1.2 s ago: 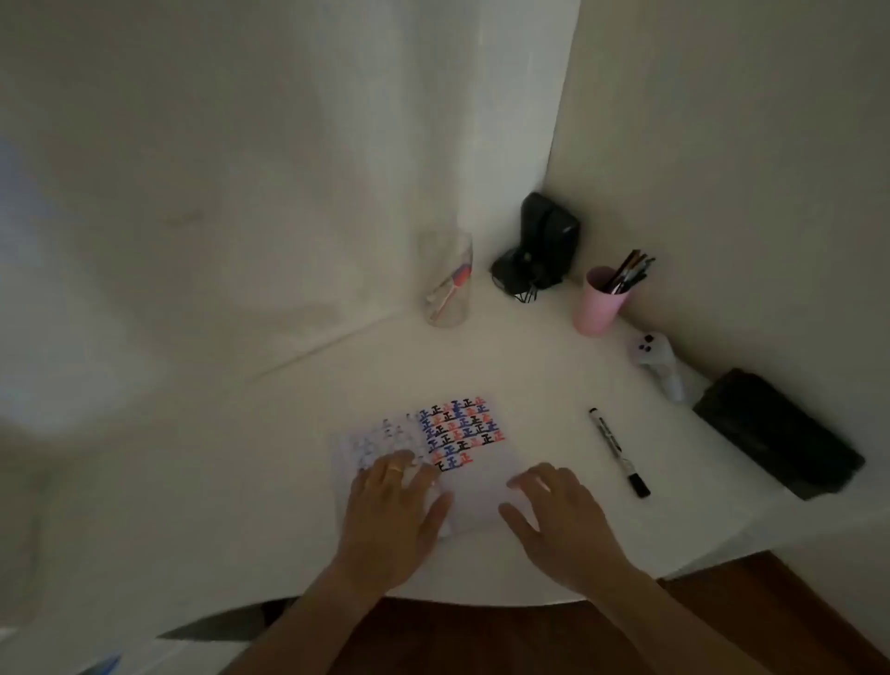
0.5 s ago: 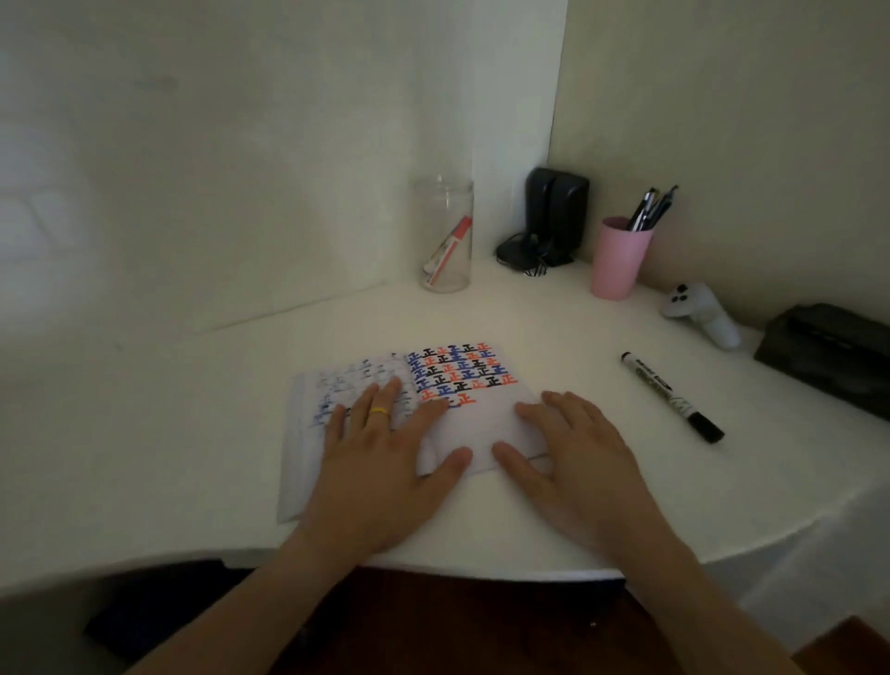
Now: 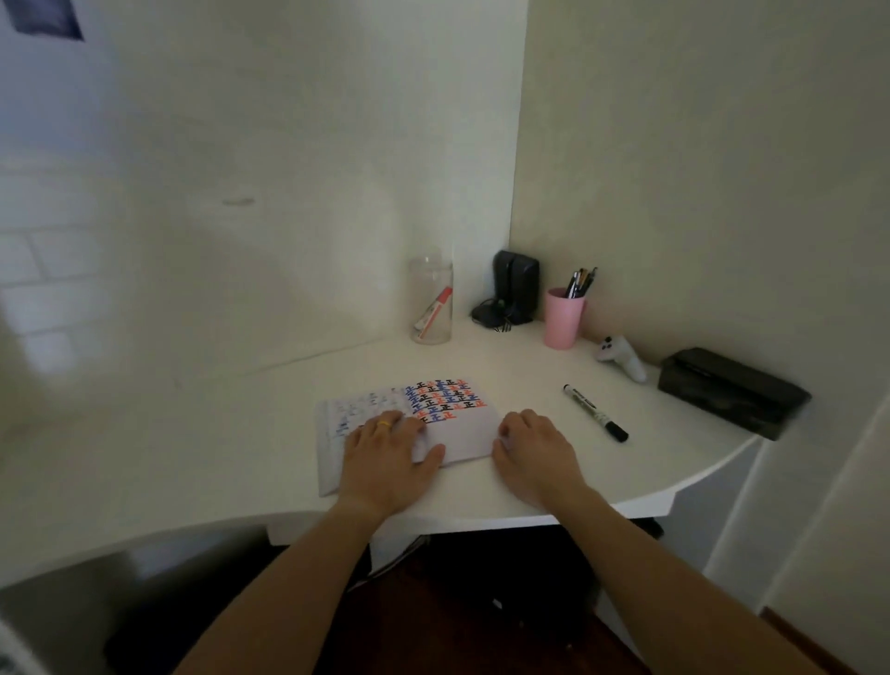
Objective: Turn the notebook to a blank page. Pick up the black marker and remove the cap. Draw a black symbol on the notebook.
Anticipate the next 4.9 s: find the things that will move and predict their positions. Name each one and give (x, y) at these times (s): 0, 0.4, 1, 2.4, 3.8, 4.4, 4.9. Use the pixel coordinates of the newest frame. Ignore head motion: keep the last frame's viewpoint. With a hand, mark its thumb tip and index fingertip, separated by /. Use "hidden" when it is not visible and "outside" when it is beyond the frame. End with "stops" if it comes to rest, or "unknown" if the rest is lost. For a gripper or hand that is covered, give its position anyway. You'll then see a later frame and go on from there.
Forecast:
black marker with white barrel: (592, 411) (576, 398) (431, 353) (528, 342) (507, 383) stops
black marker cap: (616, 431) hidden hidden (424, 375) (433, 405) stops
left hand: (441, 448)/(422, 428) (441, 444)/(426, 409) (421, 394)/(408, 393) (417, 356)/(415, 378) (425, 391)/(420, 393) stops
right hand: (497, 442)/(505, 437) (587, 422)/(572, 389) (447, 362)/(433, 340) (514, 330)/(505, 339) (467, 397)/(467, 398) (472, 397)/(471, 399) (464, 399)/(463, 400)

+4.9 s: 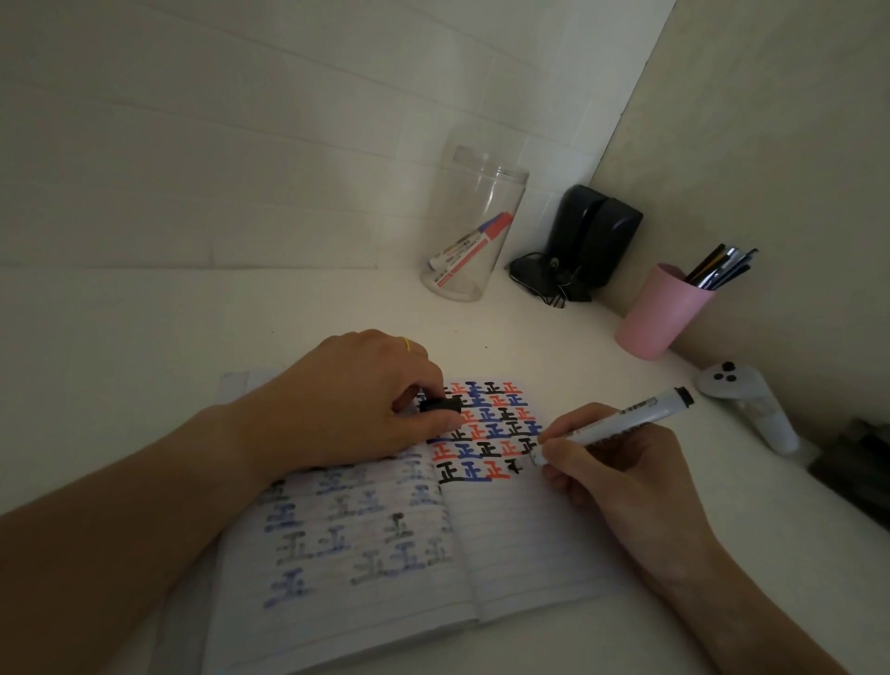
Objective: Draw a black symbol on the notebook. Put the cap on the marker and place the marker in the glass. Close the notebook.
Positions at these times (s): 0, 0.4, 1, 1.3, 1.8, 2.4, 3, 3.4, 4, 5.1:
black marker with white barrel: (609, 426) (609, 426) (619, 372) (571, 327) (550, 332) (536, 333) (498, 319) (521, 235) (475, 186) (500, 215)
black marker cap: (441, 406) (441, 405) (441, 403) (440, 359) (423, 329) (440, 343) (422, 328) (440, 272) (456, 236) hidden
left hand: (470, 415)/(445, 407) (470, 413)/(444, 407) (467, 415)/(444, 408) (453, 372)/(458, 356) (428, 340)/(439, 323) (436, 325)/(416, 373) (424, 309)/(414, 354) (409, 312)/(378, 353) (406, 317)/(360, 362) (395, 460)/(380, 403)
right hand: (541, 445)/(542, 449) (543, 449)/(544, 454) (562, 387)/(556, 392) (552, 309)/(530, 298) (528, 337)/(520, 332) (523, 348)/(497, 337) (536, 338)/(524, 310) (558, 241)/(584, 218) (504, 138)/(507, 136) (538, 491)/(529, 470)

